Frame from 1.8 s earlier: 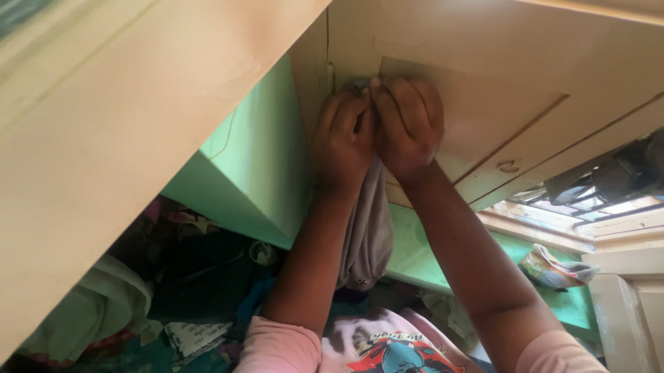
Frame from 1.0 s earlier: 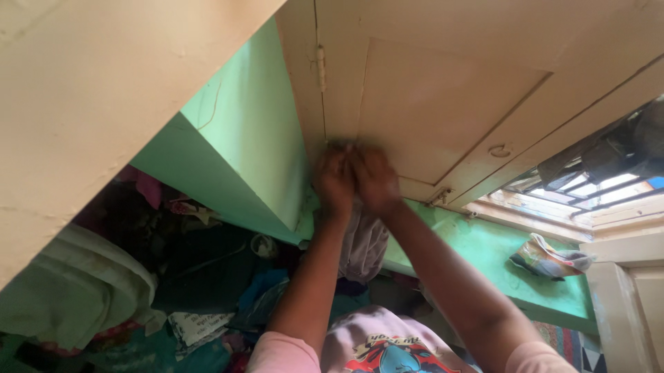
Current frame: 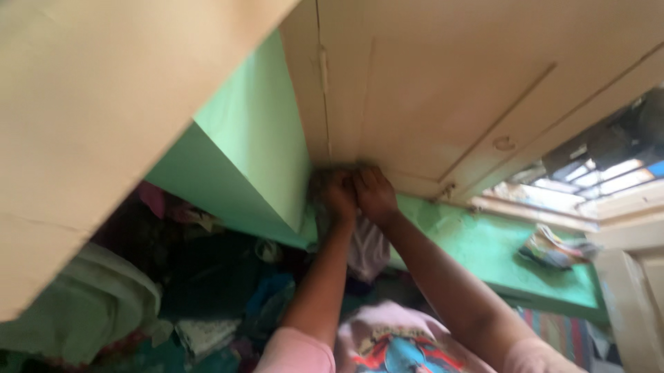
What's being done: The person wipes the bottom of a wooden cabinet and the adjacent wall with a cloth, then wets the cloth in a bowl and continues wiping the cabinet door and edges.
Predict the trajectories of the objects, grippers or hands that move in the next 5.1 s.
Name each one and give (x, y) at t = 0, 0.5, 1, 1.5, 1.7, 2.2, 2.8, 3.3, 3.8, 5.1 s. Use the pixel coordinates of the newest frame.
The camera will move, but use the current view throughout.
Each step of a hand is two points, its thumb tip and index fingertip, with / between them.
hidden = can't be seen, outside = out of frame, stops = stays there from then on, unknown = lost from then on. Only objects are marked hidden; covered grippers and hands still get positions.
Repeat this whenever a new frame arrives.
grey-mauve cloth: (367, 238) (345, 211) (347, 243) (336, 211) (345, 206) (440, 202) (466, 213) (461, 208) (461, 218) (479, 194)
left hand: (347, 174)/(348, 173) (410, 195)/(410, 192) (326, 180)/(320, 174) (398, 184)/(397, 180) (416, 149)/(408, 134) (429, 95)/(441, 73) (487, 103)/(498, 87) (496, 118)/(497, 108) (497, 124)/(502, 108) (519, 74)/(543, 57)
right hand: (355, 185)/(353, 173) (415, 200)/(415, 195) (339, 194)/(334, 175) (403, 200)/(409, 174) (414, 171)/(428, 140) (447, 113)/(459, 84) (510, 104)/(518, 91) (499, 134)/(506, 121) (504, 129)/(512, 117) (578, 68)/(575, 55)

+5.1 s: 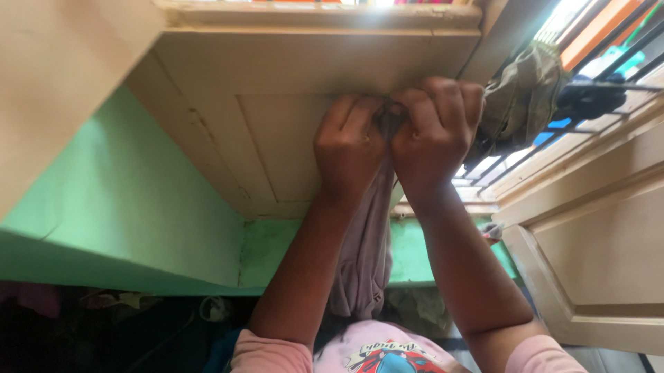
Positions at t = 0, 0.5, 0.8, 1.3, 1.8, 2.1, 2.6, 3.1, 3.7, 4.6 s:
grey-mauve cloth: (366, 228) (364, 250) (361, 248) (374, 225) (370, 246) (374, 251) (358, 248) (362, 238) (355, 257) (325, 260)
left hand: (367, 116)/(376, 101) (367, 171)/(361, 165) (366, 166)/(365, 158) (366, 129)/(374, 110) (367, 157)/(372, 145) (367, 134)/(376, 121) (358, 186)/(354, 179) (364, 113)/(363, 101) (345, 191)/(345, 188) (291, 199)/(286, 194)
right hand: (407, 104)/(399, 95) (370, 170)/(372, 172) (374, 167)/(375, 161) (382, 128)/(392, 111) (382, 155)/(387, 142) (393, 124)/(396, 116) (357, 187)/(357, 180) (386, 106)/(391, 111) (350, 194)/(351, 191) (309, 210)/(305, 201)

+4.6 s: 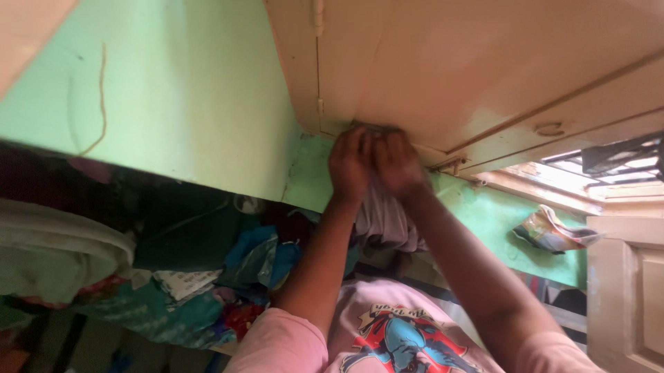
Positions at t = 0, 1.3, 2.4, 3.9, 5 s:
grey-mauve cloth: (382, 216) (396, 215) (424, 229) (411, 220) (457, 214)
left hand: (365, 137)/(361, 130) (395, 85)/(389, 86) (428, 73)/(421, 74) (418, 140)/(417, 142) (470, 104)/(487, 91)
right hand: (379, 155)/(379, 144) (406, 100)/(410, 90) (439, 98)/(446, 83) (417, 167)/(424, 145) (479, 121)/(494, 104)

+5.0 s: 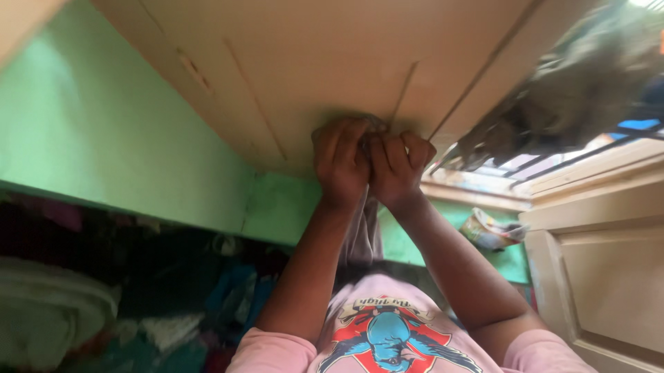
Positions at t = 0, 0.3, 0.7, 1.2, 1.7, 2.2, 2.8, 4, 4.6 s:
grey-mauve cloth: (363, 223) (349, 234) (354, 236) (373, 223) (351, 240) (354, 227) (359, 254) (342, 254) (354, 255)
left hand: (355, 134)/(362, 124) (344, 179)/(343, 170) (356, 120)/(358, 109) (382, 111)/(392, 106) (352, 181)/(350, 173) (293, 189)/(289, 175) (362, 201)/(362, 182) (333, 191)/(326, 177) (342, 191)/(338, 179)
right hand: (368, 146)/(372, 132) (350, 190)/(353, 179) (376, 123)/(377, 115) (406, 112)/(410, 123) (355, 184)/(358, 179) (303, 200)/(300, 176) (372, 210)/(377, 180) (338, 202)/(345, 174) (348, 206)/(348, 179)

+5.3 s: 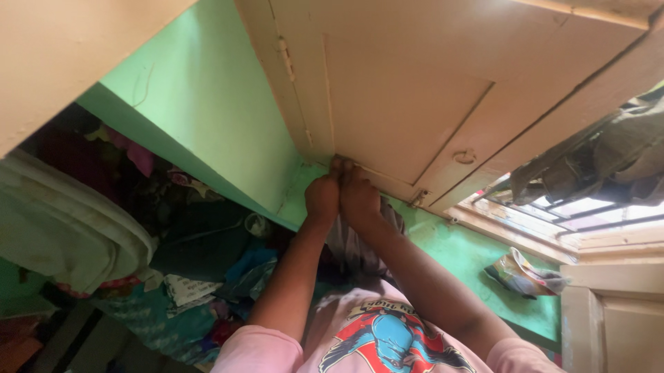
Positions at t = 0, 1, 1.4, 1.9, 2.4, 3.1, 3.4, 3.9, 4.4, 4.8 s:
grey-mauve cloth: (355, 243) (378, 244) (356, 240) (360, 238) (364, 237) (358, 239) (339, 238) (307, 177) (320, 179) (321, 177)
left hand: (342, 175)/(335, 157) (379, 173)/(373, 165) (339, 169)/(341, 147) (345, 157)/(343, 148) (344, 147)/(346, 147) (347, 159)/(345, 155) (340, 133)/(337, 124) (283, 60)/(275, 26) (346, 62)/(347, 43) (350, 63)/(335, 41)
right hand: (346, 186)/(351, 167) (376, 192)/(389, 162) (348, 176)/(355, 150) (349, 175)/(352, 151) (352, 169)/(352, 145) (346, 186)/(350, 159) (334, 158)/(344, 132) (304, 14)/outside (369, 11)/outside outside

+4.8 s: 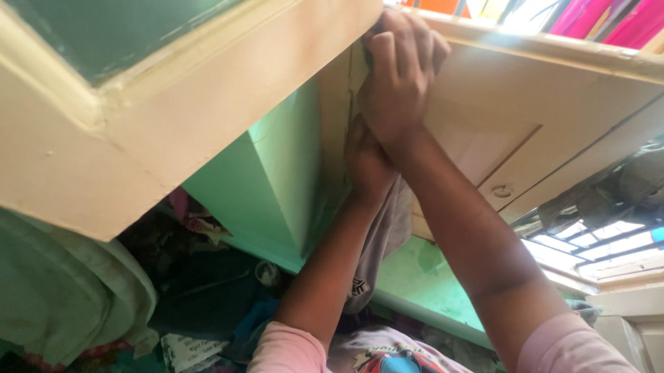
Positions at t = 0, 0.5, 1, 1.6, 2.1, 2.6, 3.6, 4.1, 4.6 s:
grey-mauve cloth: (386, 223) (397, 226) (400, 227) (363, 221) (314, 194) (348, 235) (346, 249) (320, 244) (330, 234)
left hand: (405, 129)/(394, 113) (371, 129)/(376, 107) (375, 117)/(364, 96) (334, 116)/(323, 108) (370, 143)/(341, 124) (344, 171)/(335, 168) (339, 187)/(335, 189) (344, 192)/(344, 192) (362, 196)/(354, 194)
right hand: (376, 45)/(375, 42) (381, 61)/(374, 42) (348, 61)/(346, 40) (355, 98)/(351, 74) (356, 102)/(350, 71) (346, 173)/(343, 156) (350, 194)/(349, 186) (365, 193)/(368, 195) (365, 207)/(363, 198)

